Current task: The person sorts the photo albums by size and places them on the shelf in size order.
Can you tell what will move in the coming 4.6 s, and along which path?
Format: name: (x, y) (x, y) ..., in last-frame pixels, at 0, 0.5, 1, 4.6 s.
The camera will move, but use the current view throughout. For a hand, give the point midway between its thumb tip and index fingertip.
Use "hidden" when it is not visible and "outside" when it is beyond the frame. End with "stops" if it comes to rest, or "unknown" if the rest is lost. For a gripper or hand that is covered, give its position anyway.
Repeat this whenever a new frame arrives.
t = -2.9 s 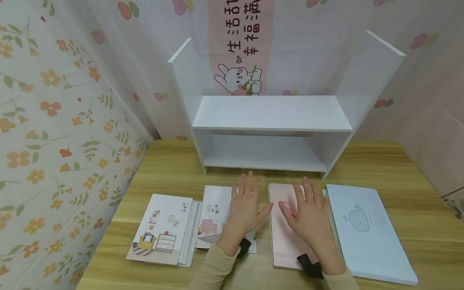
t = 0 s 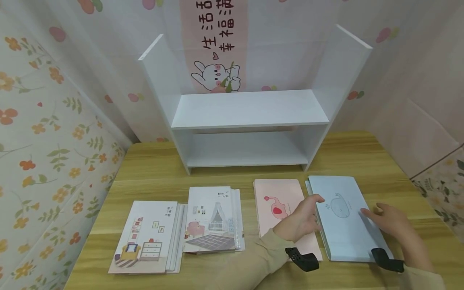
stack of light blue whale albums: (347, 217) (346, 216) (347, 217) (274, 161)
left hand: (331, 201) (328, 204) (322, 203) (238, 157)

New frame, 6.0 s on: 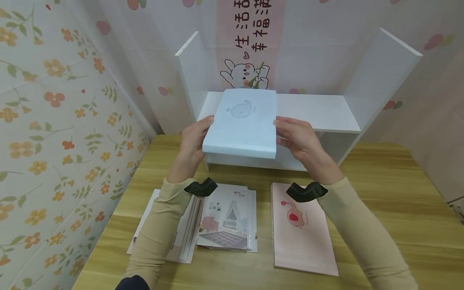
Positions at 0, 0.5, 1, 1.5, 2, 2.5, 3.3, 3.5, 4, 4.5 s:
stack of light blue whale albums: (244, 120) (240, 118) (239, 117) (236, 116) (234, 113) (233, 110) stops
left hand: (216, 117) (213, 117) (211, 124) (210, 131) (208, 130) (209, 127) (207, 126) (207, 126) (200, 134) (208, 148)
right hand: (277, 119) (272, 121) (270, 123) (264, 132) (262, 131) (261, 129) (260, 130) (261, 130) (270, 135) (276, 145)

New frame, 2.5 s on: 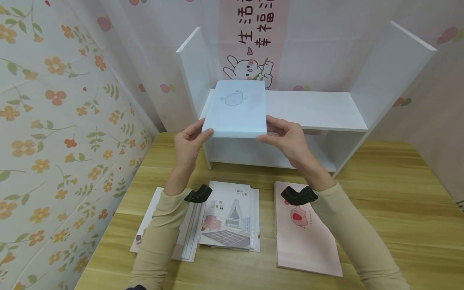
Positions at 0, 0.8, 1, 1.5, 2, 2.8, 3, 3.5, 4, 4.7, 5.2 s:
left hand: (211, 125) (210, 124) (210, 124) (203, 132) (211, 146) (231, 157) (237, 160) (248, 166) (258, 171) (270, 178) (277, 183)
right hand: (265, 127) (264, 128) (264, 128) (273, 133) (280, 143) (293, 154) (296, 157) (303, 165) (311, 172) (317, 182) (318, 190)

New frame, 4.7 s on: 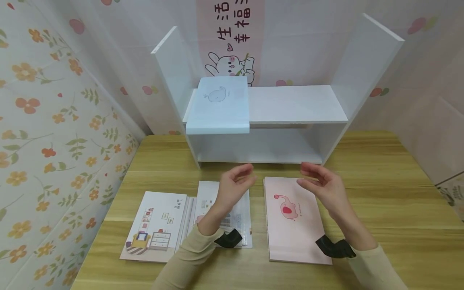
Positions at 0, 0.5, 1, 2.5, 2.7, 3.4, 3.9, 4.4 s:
left hand: (257, 173) (264, 178) (268, 183) (271, 209) (273, 212) (270, 211) stops
right hand: (303, 173) (305, 181) (308, 187) (319, 209) (319, 213) (323, 211) stops

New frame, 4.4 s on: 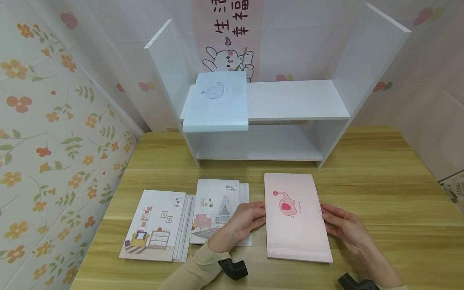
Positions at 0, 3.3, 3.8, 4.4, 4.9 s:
stack of pink elephant albums: (295, 215) (316, 179) (312, 162) (307, 147) (308, 139)
left hand: (268, 209) (275, 161) (273, 146) (269, 136) (273, 127)

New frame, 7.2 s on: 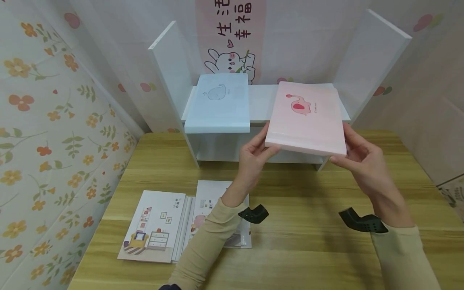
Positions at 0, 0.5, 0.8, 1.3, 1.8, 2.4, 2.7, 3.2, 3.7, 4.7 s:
stack of pink elephant albums: (306, 116) (306, 110) (306, 108) stops
left hand: (276, 135) (279, 132) (279, 132) (279, 131) (279, 131) (270, 141) (266, 146) (257, 155) (245, 164) (220, 182)
right hand: (340, 141) (344, 135) (346, 133) (346, 130) (347, 130) (342, 143) (332, 151) (314, 163) (299, 174) (269, 195)

